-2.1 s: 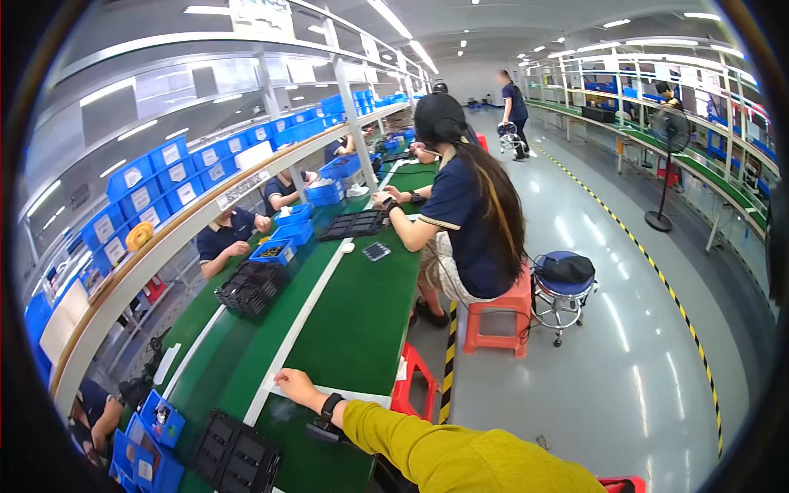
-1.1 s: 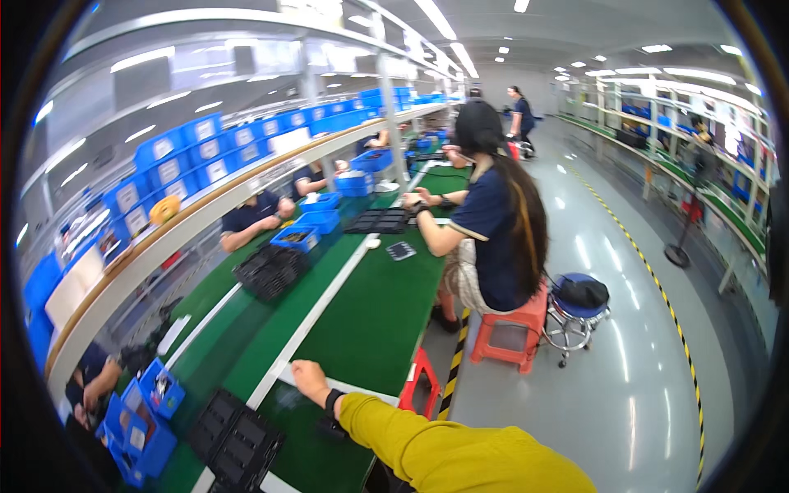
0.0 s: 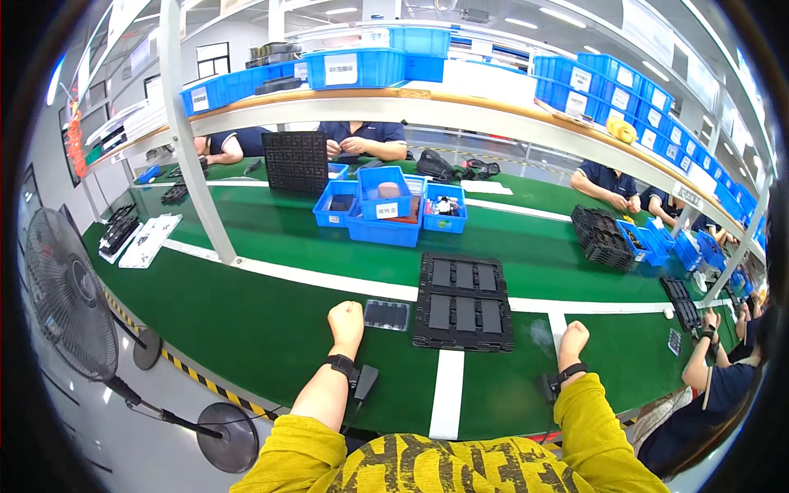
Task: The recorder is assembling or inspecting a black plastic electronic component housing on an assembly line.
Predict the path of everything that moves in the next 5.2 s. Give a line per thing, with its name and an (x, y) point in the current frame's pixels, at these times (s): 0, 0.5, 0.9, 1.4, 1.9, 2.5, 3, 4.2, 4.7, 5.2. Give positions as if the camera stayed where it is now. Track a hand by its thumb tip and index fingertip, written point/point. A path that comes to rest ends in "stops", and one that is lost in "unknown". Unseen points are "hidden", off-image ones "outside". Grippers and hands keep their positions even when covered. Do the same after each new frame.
left hand: (353, 305)/(350, 316) (366, 298)/(366, 311) (354, 285)/(317, 279) (266, 289)/(230, 288) (220, 332)/(196, 332) (204, 339)/(187, 340) (173, 396)/(174, 395) unknown
right hand: (569, 327)/(567, 332) (583, 322)/(583, 327) (591, 316)/(592, 324) (599, 313)/(601, 321) (607, 346)/(615, 343) (622, 341)/(634, 345) (621, 350)/(632, 359) (648, 295)/(653, 289) (654, 339)/(657, 334) (667, 368)/(668, 365)

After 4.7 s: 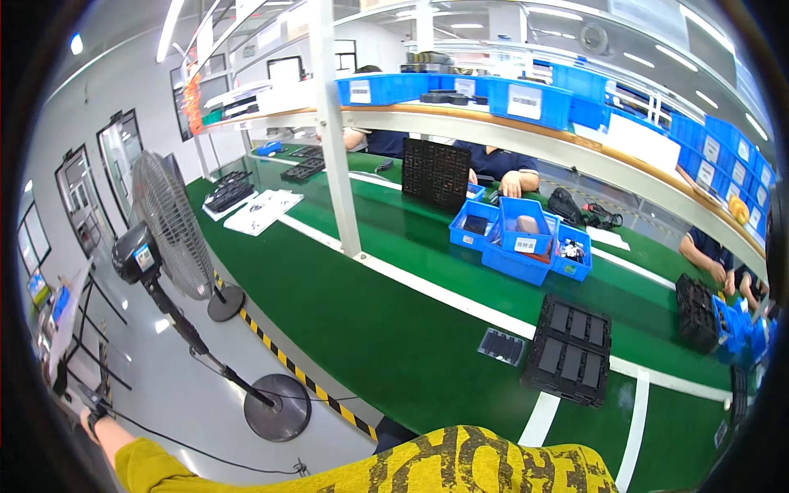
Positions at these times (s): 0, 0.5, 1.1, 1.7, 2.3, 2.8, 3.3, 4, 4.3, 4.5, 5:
left hand: (112, 422)/(115, 430) (108, 382)/(110, 389) (100, 383)/(101, 390) (90, 368)/(91, 375) (140, 361)/(136, 360) (441, 261)/(435, 280) (446, 287)/(440, 307) (480, 288)/(474, 308) (532, 334)/(518, 348) (542, 350)/(525, 361) (493, 386)/(473, 401)

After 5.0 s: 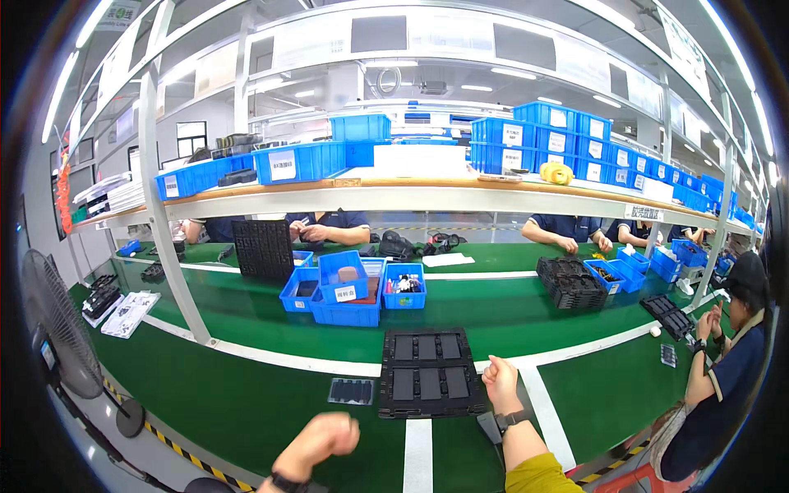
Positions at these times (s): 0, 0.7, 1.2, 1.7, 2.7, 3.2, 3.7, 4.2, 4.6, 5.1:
left hand: (346, 428)/(336, 446) (342, 487)/(342, 481) outside outside (260, 398)/(259, 419) (307, 367)/(313, 377) (358, 403)/(340, 366) (359, 405)/(334, 373) unknown

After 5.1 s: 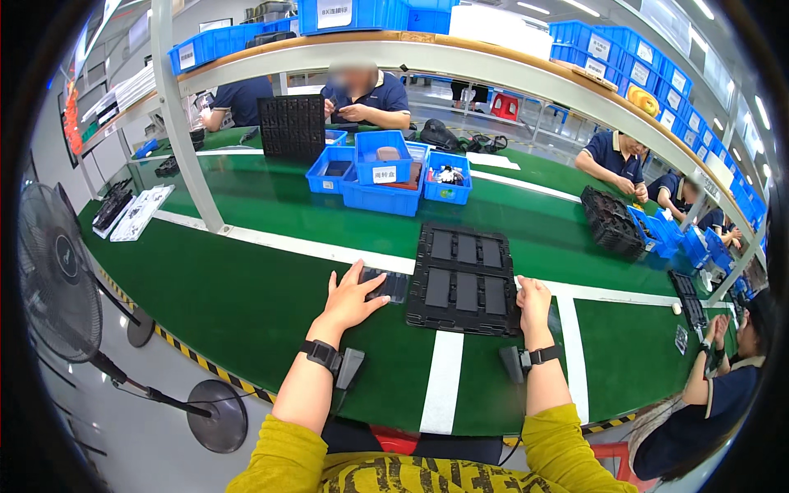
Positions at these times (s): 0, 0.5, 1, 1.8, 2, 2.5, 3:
left hand: (385, 302)/(382, 277) (371, 286)/(359, 261) (368, 290)/(352, 269) (381, 299)/(356, 269) (380, 300)/(356, 270) (371, 285)/(346, 263) unknown

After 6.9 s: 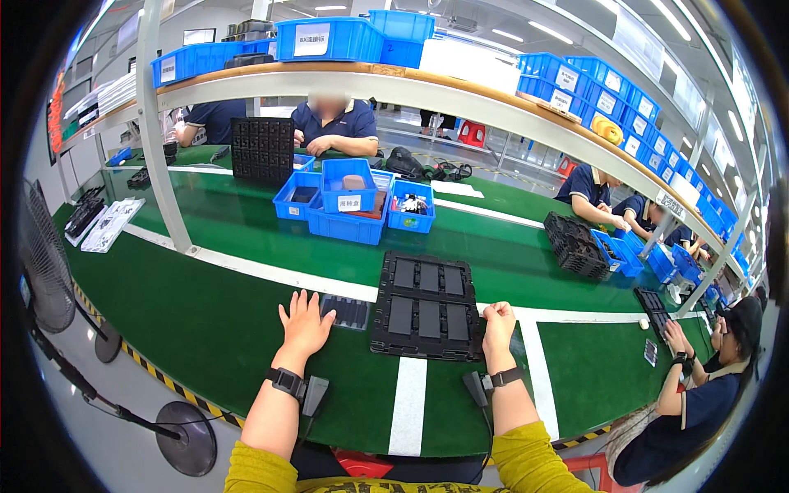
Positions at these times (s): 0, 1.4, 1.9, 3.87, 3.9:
right hand: (485, 309)/(494, 309) outside outside (411, 473)/(410, 465) (412, 474)/(411, 465)

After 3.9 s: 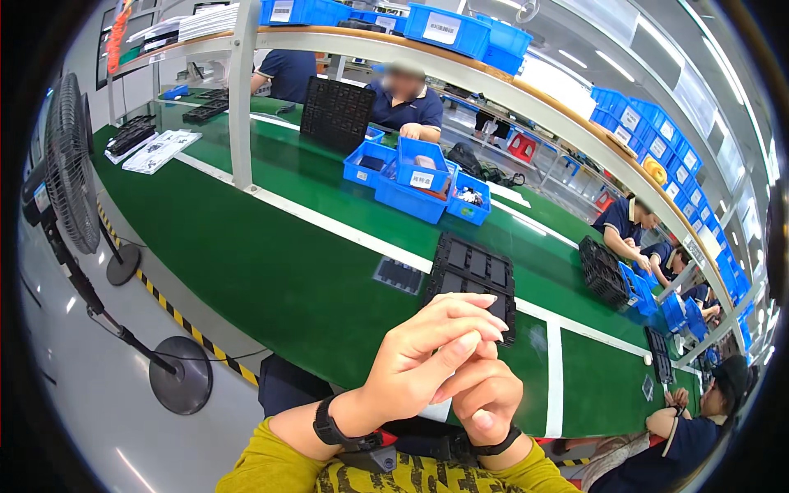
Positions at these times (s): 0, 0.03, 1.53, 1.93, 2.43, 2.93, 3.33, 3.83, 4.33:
left hand: (469, 339)/(494, 337) (470, 340)/(493, 338) (303, 275)/(310, 284) (399, 347)/(418, 331) (406, 345)/(409, 341) (167, 317)/(156, 272) (289, 306)/(275, 326) (386, 232)/(396, 259) (426, 301)/(417, 305)
right hand: (471, 415)/(463, 413) (472, 416)/(463, 413) (533, 355)/(514, 381) (481, 384)/(471, 402) (467, 395)/(469, 405) (555, 296)/(546, 308) (529, 292)/(523, 293) (523, 303)/(515, 302) (519, 306)/(513, 309)

